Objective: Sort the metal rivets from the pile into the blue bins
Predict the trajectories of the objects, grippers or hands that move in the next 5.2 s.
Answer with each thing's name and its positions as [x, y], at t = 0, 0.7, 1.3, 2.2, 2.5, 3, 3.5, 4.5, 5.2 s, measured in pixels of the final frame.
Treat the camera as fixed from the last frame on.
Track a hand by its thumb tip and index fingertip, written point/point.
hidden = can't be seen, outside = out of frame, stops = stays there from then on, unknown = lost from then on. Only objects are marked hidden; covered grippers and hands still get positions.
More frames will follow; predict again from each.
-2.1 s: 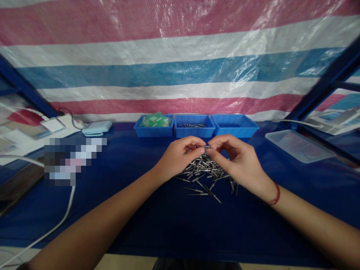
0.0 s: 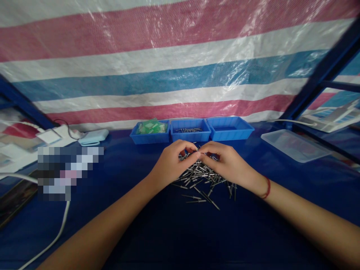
left hand: [197, 154]/[197, 153] [193, 149]/[196, 147] [194, 151]/[199, 153] [178, 157]/[185, 158] [179, 162]/[184, 166] [182, 164]/[185, 165] [180, 162]/[184, 162] [185, 164]/[184, 161] [203, 155]/[203, 156]
right hand: [199, 156]/[196, 160] [202, 149]/[203, 148] [204, 157]/[207, 159] [212, 146]/[210, 149] [212, 150]/[210, 152] [212, 151]/[209, 154] [210, 153]/[207, 156] [210, 154]/[206, 158] [206, 152]/[205, 155]

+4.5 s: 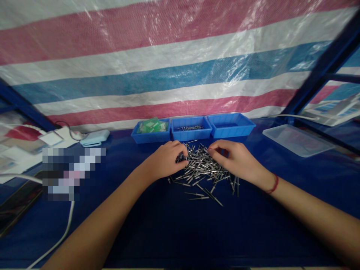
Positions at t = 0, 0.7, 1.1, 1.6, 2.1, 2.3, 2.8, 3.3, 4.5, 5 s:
metal rivet: hidden [205, 148] [206, 148] [207, 148] [203, 124] [193, 124] hidden hidden hidden hidden
left hand: [187, 161]/[186, 159] [205, 152]/[205, 153] [210, 153]/[210, 155] [203, 152]/[203, 148] [188, 139]/[187, 134] [182, 142]/[184, 137] [186, 161]/[188, 162] [189, 163]/[191, 160] [202, 149]/[202, 147] [203, 152]/[204, 149]
right hand: [212, 151]/[208, 156] [209, 149]/[207, 152] [211, 150]/[209, 152] [209, 151]/[206, 149] [207, 127]/[203, 129] [200, 119]/[198, 120] [211, 142]/[207, 142] [211, 144]/[207, 144] [207, 149]/[205, 149] [207, 150]/[203, 147]

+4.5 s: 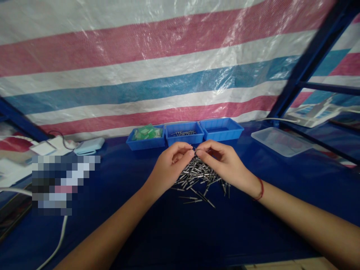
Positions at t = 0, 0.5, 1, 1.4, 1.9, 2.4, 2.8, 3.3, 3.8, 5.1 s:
metal rivet: [195, 150] [194, 152] [194, 152] [190, 123] hidden hidden hidden hidden hidden hidden
left hand: [193, 154]/[193, 152] [195, 157]/[196, 154] [191, 154]/[188, 154] [179, 153]/[179, 156] [179, 174]/[179, 177] [181, 176]/[180, 176] [181, 175]/[180, 176] [178, 160]/[180, 162] [186, 163]/[187, 162] [183, 160]/[182, 161]
right hand: [197, 153]/[196, 154] [198, 154]/[194, 151] [197, 153]/[194, 156] [194, 125]/[192, 123] [199, 149]/[197, 145] [199, 154]/[196, 152] [198, 156]/[194, 154] [191, 164]/[187, 159] [189, 159]/[188, 160] [187, 162]/[183, 166]

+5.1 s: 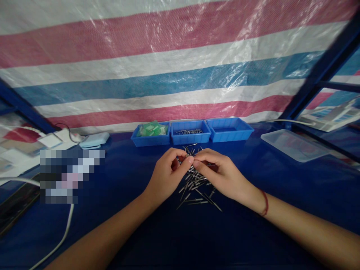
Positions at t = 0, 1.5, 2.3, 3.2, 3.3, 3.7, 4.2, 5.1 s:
left hand: [190, 160]/[188, 160] [183, 164]/[186, 163] [182, 158]/[182, 158] [190, 157]/[191, 158] [189, 158]/[192, 158] [189, 158]/[193, 156] [190, 159]/[196, 162] [184, 155]/[189, 152]
right hand: [195, 162]/[190, 166] [207, 153]/[203, 155] [204, 157]/[201, 160] [197, 162]/[192, 166] [196, 162]/[192, 168] [199, 158]/[197, 154] [201, 163]/[197, 159] [203, 151]/[202, 148]

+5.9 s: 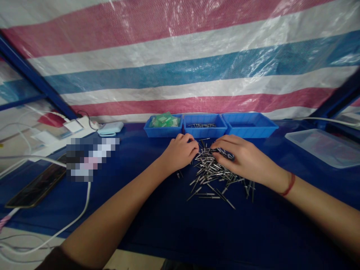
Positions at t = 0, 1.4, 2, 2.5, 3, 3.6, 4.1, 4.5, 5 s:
left hand: [198, 149]/[198, 150] [210, 148]/[212, 150] [196, 146]/[200, 144] [198, 149]/[196, 150] [210, 147]/[212, 150] [210, 148]/[212, 149] [210, 149]/[213, 145] [210, 149]/[206, 150] [173, 142]/[176, 143]
right hand: [216, 155]/[211, 152] [216, 147]/[214, 145] [216, 148]/[213, 150] [216, 150]/[212, 148] [216, 149]/[215, 150] [218, 148]/[217, 148] [216, 150]/[213, 151] [216, 149]/[210, 154] [214, 123]/[212, 118]

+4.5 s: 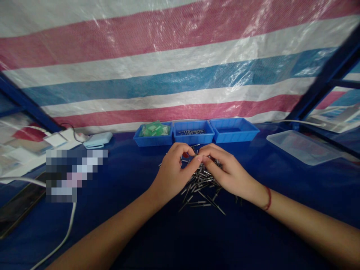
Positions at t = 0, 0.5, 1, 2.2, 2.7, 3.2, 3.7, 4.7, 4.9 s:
metal rivet: hidden hidden hidden hidden hidden [194, 160] [201, 159] stops
left hand: [198, 157]/[194, 158] [163, 151]/[167, 152] [168, 163]/[170, 166] [174, 170]/[169, 170] [172, 168]/[170, 171] [189, 160]/[189, 160] [200, 163]/[199, 161] [197, 160]/[201, 158] [196, 159]/[199, 158]
right hand: [203, 157]/[198, 162] [201, 131]/[200, 126] [209, 152]/[206, 148] [206, 160]/[202, 157] [207, 160]/[202, 156] [201, 165]/[195, 162] [200, 166]/[198, 169] [203, 163]/[204, 163] [204, 163]/[206, 161]

